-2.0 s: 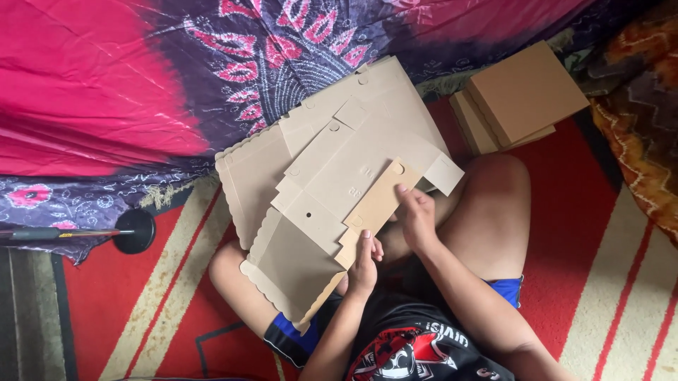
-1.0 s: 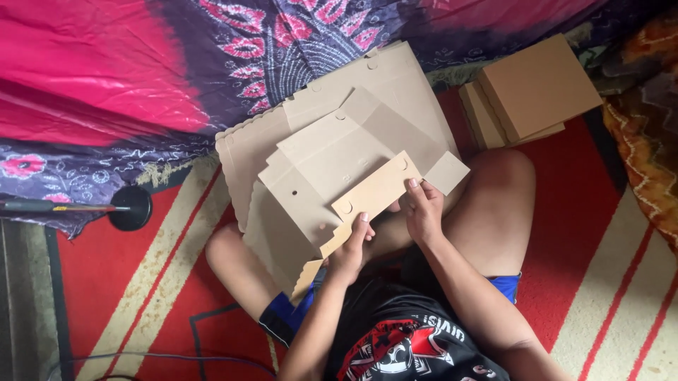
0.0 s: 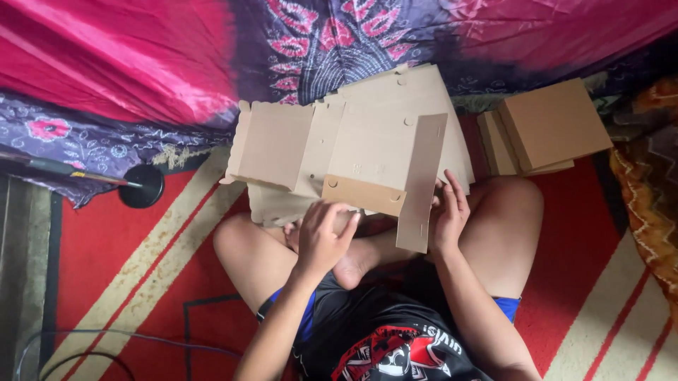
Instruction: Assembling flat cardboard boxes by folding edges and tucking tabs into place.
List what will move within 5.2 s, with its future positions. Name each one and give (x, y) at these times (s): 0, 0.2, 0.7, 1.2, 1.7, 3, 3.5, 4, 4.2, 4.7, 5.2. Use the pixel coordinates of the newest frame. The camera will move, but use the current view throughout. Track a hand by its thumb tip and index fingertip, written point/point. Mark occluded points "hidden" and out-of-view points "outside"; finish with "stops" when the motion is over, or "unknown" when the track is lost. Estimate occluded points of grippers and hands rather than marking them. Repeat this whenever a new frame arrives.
flat die-cut cardboard box blank: (339, 157) (336, 155) (337, 167) (342, 169) (340, 173) (328, 177) (337, 174) (330, 165) (318, 154) stops
left hand: (358, 214)/(349, 209) (362, 209)/(357, 168) (342, 229)/(349, 226) (368, 221)/(372, 180) (364, 187)/(362, 169) (376, 202)/(378, 169) (389, 253)/(403, 203) (397, 213)/(406, 199) (389, 200)/(392, 190) (404, 220)/(396, 181) (399, 222)/(397, 189)
right hand: (446, 188)/(447, 172) (433, 188)/(442, 169) (446, 183)/(454, 167) (440, 191)/(434, 163) (387, 202)/(387, 169) (378, 166)/(382, 136) (368, 144)/(383, 113) (379, 133)/(384, 113) (376, 153)/(378, 124) (400, 172)/(389, 146) (376, 205)/(381, 169)

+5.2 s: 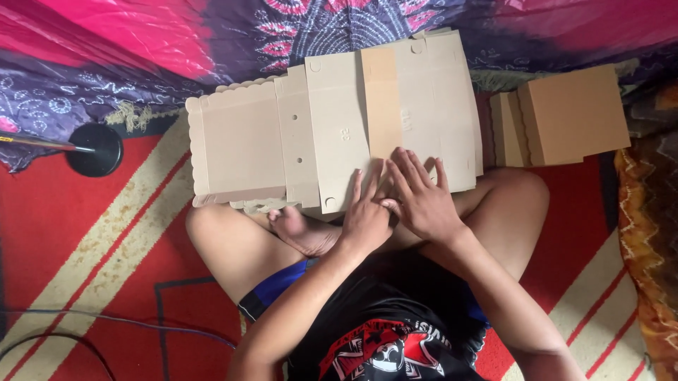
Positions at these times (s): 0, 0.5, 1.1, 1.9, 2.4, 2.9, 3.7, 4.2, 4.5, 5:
left hand: (400, 218)/(401, 181) (401, 218)/(399, 183) (396, 212)/(401, 176) (383, 215)/(389, 184) (370, 213)/(376, 165) (373, 209)/(376, 164) (360, 197)/(375, 160) (364, 198)/(376, 161) (371, 211)/(375, 163) (369, 214)/(375, 165)
right hand: (379, 203)/(388, 161) (364, 174)/(366, 135) (362, 132)/(358, 96) (360, 120)/(371, 81) (389, 196)/(393, 160) (381, 135)/(386, 99) (366, 80)/(391, 41) (365, 92)/(387, 54) (367, 115)/(387, 80) (376, 156)/(389, 119)

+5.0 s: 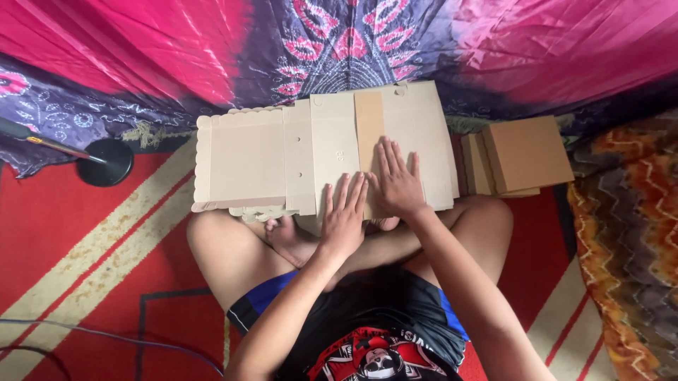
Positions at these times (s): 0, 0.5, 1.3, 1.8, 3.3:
right hand: (367, 175)/(378, 145) (373, 212)/(380, 184) (357, 140)/(370, 114) (355, 121)/(370, 95) (370, 199)/(377, 166)

